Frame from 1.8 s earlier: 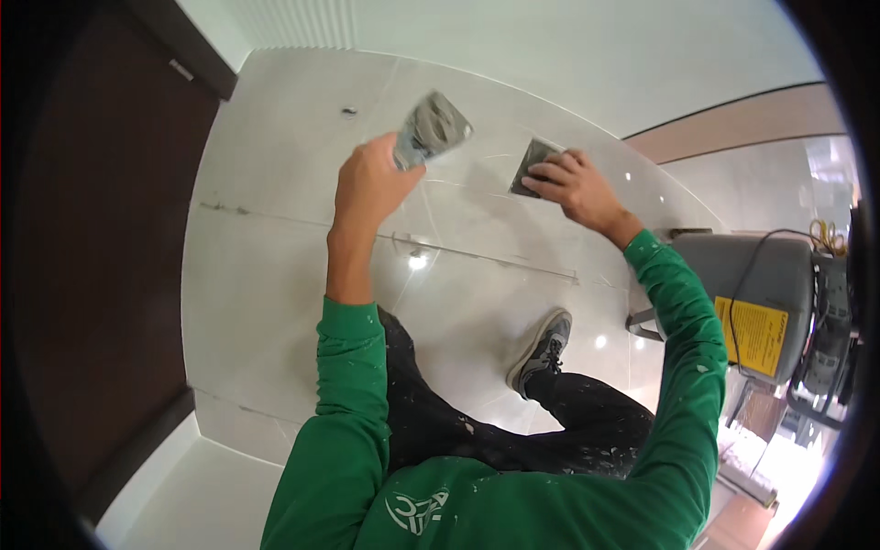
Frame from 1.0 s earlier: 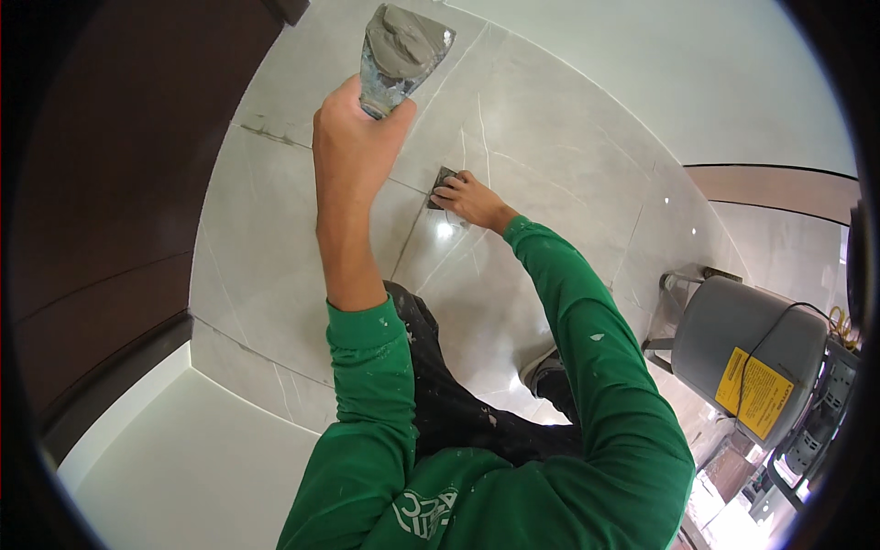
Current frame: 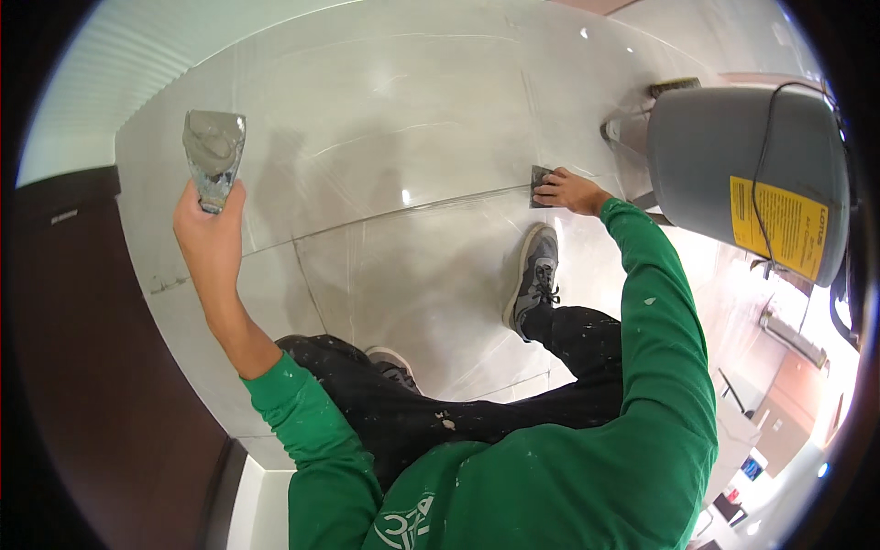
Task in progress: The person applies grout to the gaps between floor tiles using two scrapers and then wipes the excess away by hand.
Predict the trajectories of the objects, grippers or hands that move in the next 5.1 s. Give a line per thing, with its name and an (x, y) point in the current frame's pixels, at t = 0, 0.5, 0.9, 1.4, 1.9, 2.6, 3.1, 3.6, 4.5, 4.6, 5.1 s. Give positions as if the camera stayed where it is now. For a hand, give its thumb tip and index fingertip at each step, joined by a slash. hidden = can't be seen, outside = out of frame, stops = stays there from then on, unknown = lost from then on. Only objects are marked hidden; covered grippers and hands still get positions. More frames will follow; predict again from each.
putty knife with blue handle: (214, 162) (409, 163) (414, 167) (266, 145) (165, 206) (347, 153) (428, 145) (593, 239) (530, 525) (550, 496) (635, 267)
flat rectangular metal scraper: (545, 187) (564, 148) (494, 125) (517, 186) (339, 223) (423, 122) (616, 161) (676, 312) (734, 406) (742, 437) (695, 274)
left hand: (237, 180)/(225, 181) (391, 187)/(385, 161) (407, 198)/(403, 173) (277, 183)/(269, 167) (193, 220)/(191, 218) (343, 189)/(338, 164) (450, 193)/(441, 164) (526, 246)/(643, 209) outside/(502, 523) outside/(515, 501) (614, 337)/(607, 297)
right hand: (560, 199)/(537, 197) (577, 173)/(559, 145) (521, 158)/(494, 130) (507, 200)/(516, 191) (329, 242)/(344, 225) (495, 166)/(413, 140) (620, 174)/(607, 143) (713, 306)/(687, 275) (708, 420)/(712, 438) (712, 452)/(715, 476) (691, 302)/(679, 292)

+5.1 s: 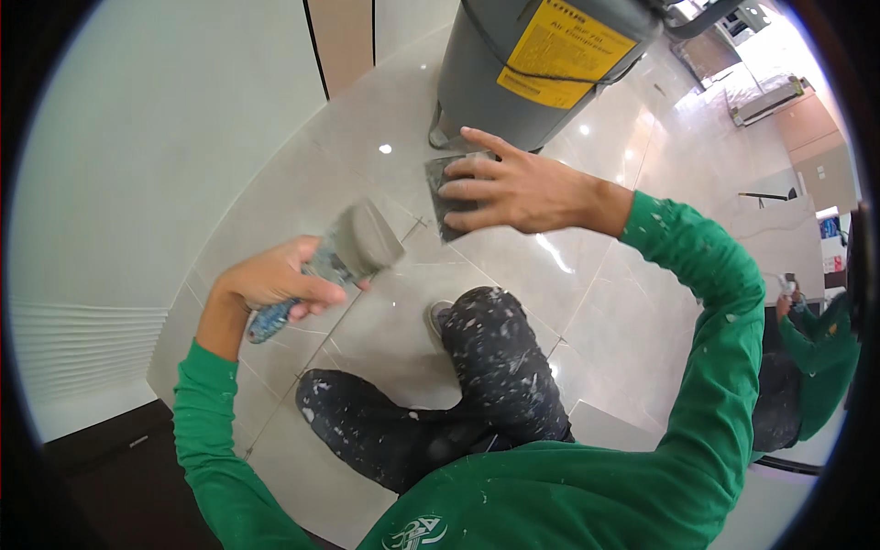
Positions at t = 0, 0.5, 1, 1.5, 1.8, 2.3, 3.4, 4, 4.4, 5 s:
putty knife with blue handle: (337, 258) (300, 294) (303, 316) (303, 311) (305, 313) (320, 305) (332, 333) (320, 346) stops
flat rectangular metal scraper: (459, 195) (451, 221) (450, 225) (468, 225) (465, 246) (487, 226) (488, 259) (496, 281) (513, 294) (530, 311)
left hand: (346, 298)/(359, 279) (306, 310)/(310, 305) (308, 330)/(313, 328) (308, 327)/(312, 324) (309, 327)/(313, 325) (325, 321)/(329, 318) (341, 350)/(343, 344) (324, 361)/(325, 356) stops
right hand: (490, 209)/(454, 219) (470, 218)/(452, 228) (469, 217)/(454, 229) (483, 223)/(468, 233) (485, 240)/(469, 250) (502, 228)/(484, 234) (506, 256)/(490, 265) (516, 278)/(499, 288) (529, 294)/(514, 301) (549, 316)/(533, 319)

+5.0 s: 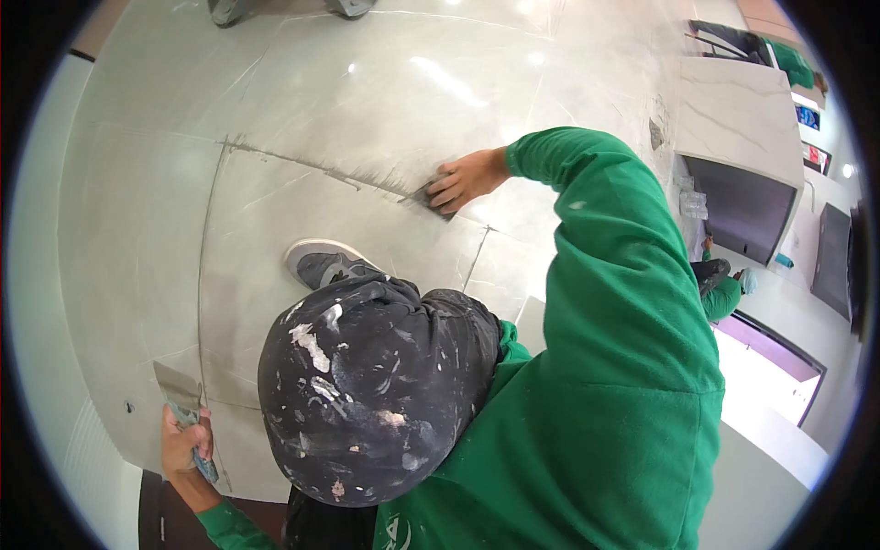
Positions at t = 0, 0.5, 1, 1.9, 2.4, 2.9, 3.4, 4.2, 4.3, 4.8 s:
putty knife with blue handle: (183, 404) (180, 403) (185, 403) (153, 386) (112, 324) (135, 370) (87, 417) stops
flat rectangular metal scraper: (437, 198) (471, 203) (497, 202) (116, 265) (114, 306) (258, 113) (247, 126) (418, 182) (366, 151) (248, 136)
left hand: (199, 425)/(195, 407) (196, 426)/(193, 409) (199, 425)/(195, 404) (181, 403)/(180, 372) (130, 339)/(91, 324) (139, 376)/(147, 382) (93, 430)/(87, 401) (98, 425)/(86, 390) stops
right hand: (467, 197)/(445, 209) (495, 203)/(473, 215) (519, 204)/(493, 212) (161, 244)/(115, 289) (95, 274)/(101, 284) (274, 97)/(258, 105) (267, 113)/(251, 121) (428, 175)/(408, 176) (388, 149)/(366, 151) (267, 125)/(255, 131)

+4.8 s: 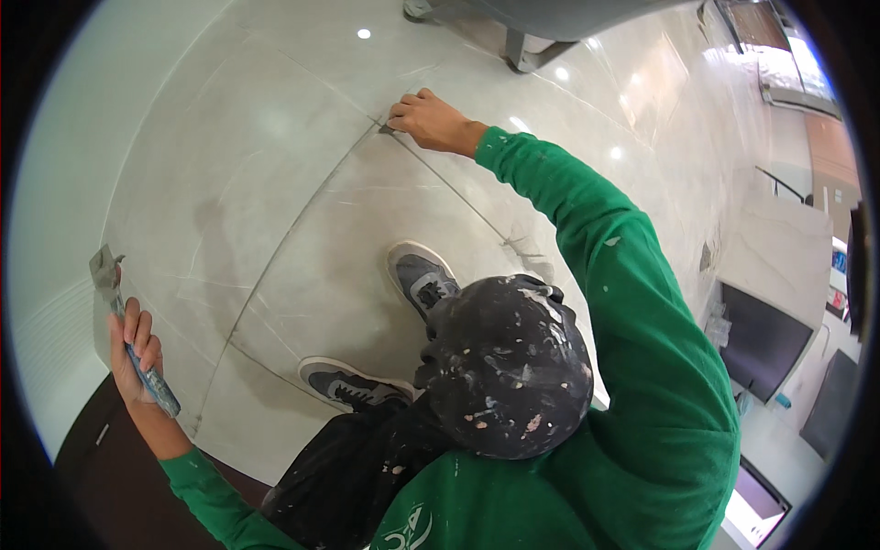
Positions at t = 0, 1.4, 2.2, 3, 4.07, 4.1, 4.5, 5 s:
putty knife with blue handle: (113, 294) (130, 283) (123, 288) (94, 317) (148, 331) (137, 327) (63, 290) (69, 294)
flat rectangular metal scraper: (389, 128) (563, 237) (300, 122) (490, 282) (431, 443) (448, 424) (459, 332) (420, 382)
left hand: (114, 313)/(116, 274) (121, 295)/(136, 262) (131, 326)/(160, 280) (102, 357)/(129, 310) (163, 355)/(160, 322) (153, 355)/(151, 332) (75, 309)/(83, 304) (81, 312)/(88, 310)
right hand: (412, 127)/(397, 127) (571, 255)/(557, 242) (340, 128)/(293, 143) (501, 305)/(489, 281) (447, 439)/(429, 417) (462, 418)/(447, 401) (471, 346)/(466, 330) (415, 400)/(418, 377)

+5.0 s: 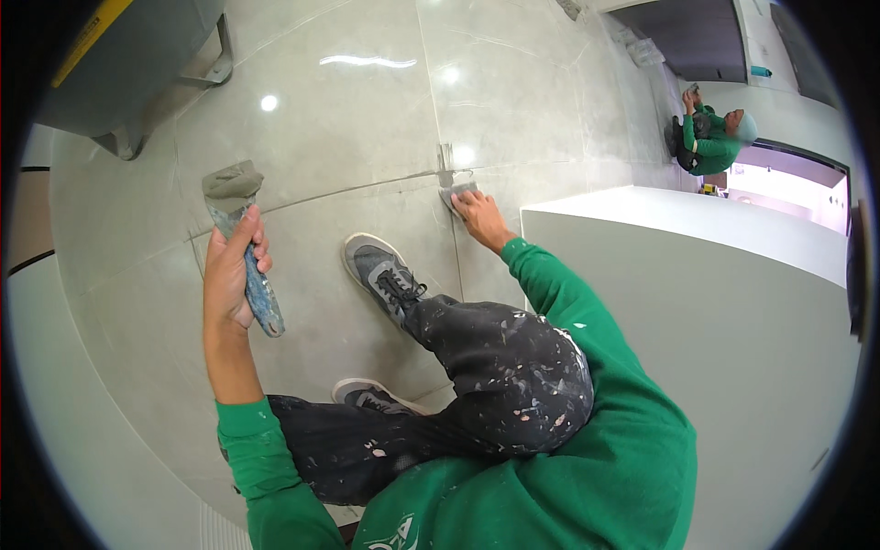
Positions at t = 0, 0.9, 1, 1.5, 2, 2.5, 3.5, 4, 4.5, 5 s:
putty knife with blue handle: (235, 216) (228, 218) (228, 217) (227, 217) (239, 210) (304, 252) (233, 249) (182, 243) stops
flat rectangular metal scraper: (459, 197) (471, 175) (467, 174) (452, 170) (389, 180) (358, 202) (457, 163) (460, 190) (466, 172) (388, 174)
left hand: (254, 206)/(252, 220) (246, 209)/(245, 221) (247, 210)/(244, 220) (243, 212)/(242, 222) (255, 211)/(252, 225) (310, 284)/(340, 265) (234, 289)/(258, 256) (175, 287)/(201, 259) stops
right hand: (467, 210)/(455, 195) (476, 181)/(477, 180) (466, 181)/(468, 182) (451, 178)/(455, 179) (402, 184)/(404, 188) (411, 201)/(363, 195) (477, 169)/(463, 162) (466, 204)/(458, 188) (470, 185)/(468, 180) (395, 183)/(395, 184)

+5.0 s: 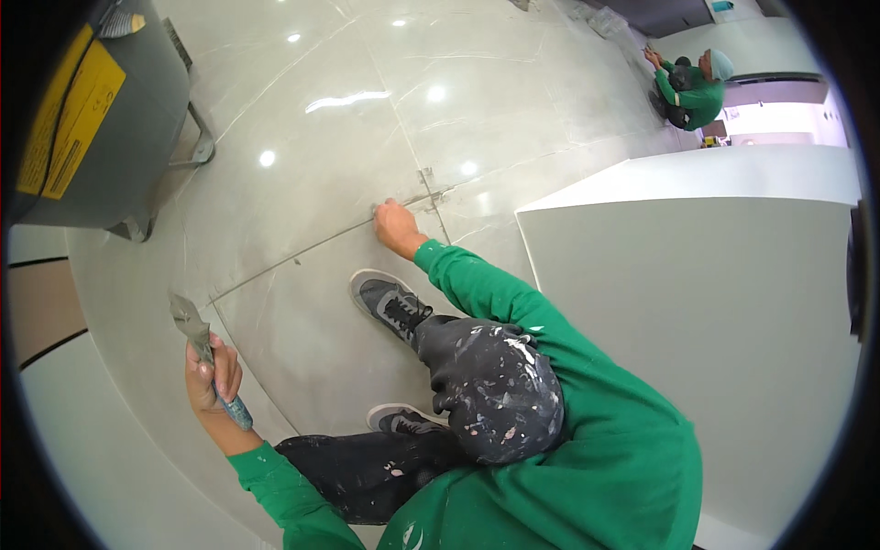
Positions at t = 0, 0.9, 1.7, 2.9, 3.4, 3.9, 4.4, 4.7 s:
putty knife with blue handle: (197, 334) (181, 358) (164, 383) outside outside outside outside outside
flat rectangular metal scraper: (375, 210) (387, 191) (308, 254) outside outside outside outside outside
left hand: (199, 370)/(214, 341) (185, 385)/(197, 350) (170, 406)/(181, 368) outside outside outside outside outside/(285, 537)
right hand: (384, 217)/(385, 217) (393, 176)/(397, 187) (326, 259)/(327, 257) outside outside/(155, 546) outside outside outside

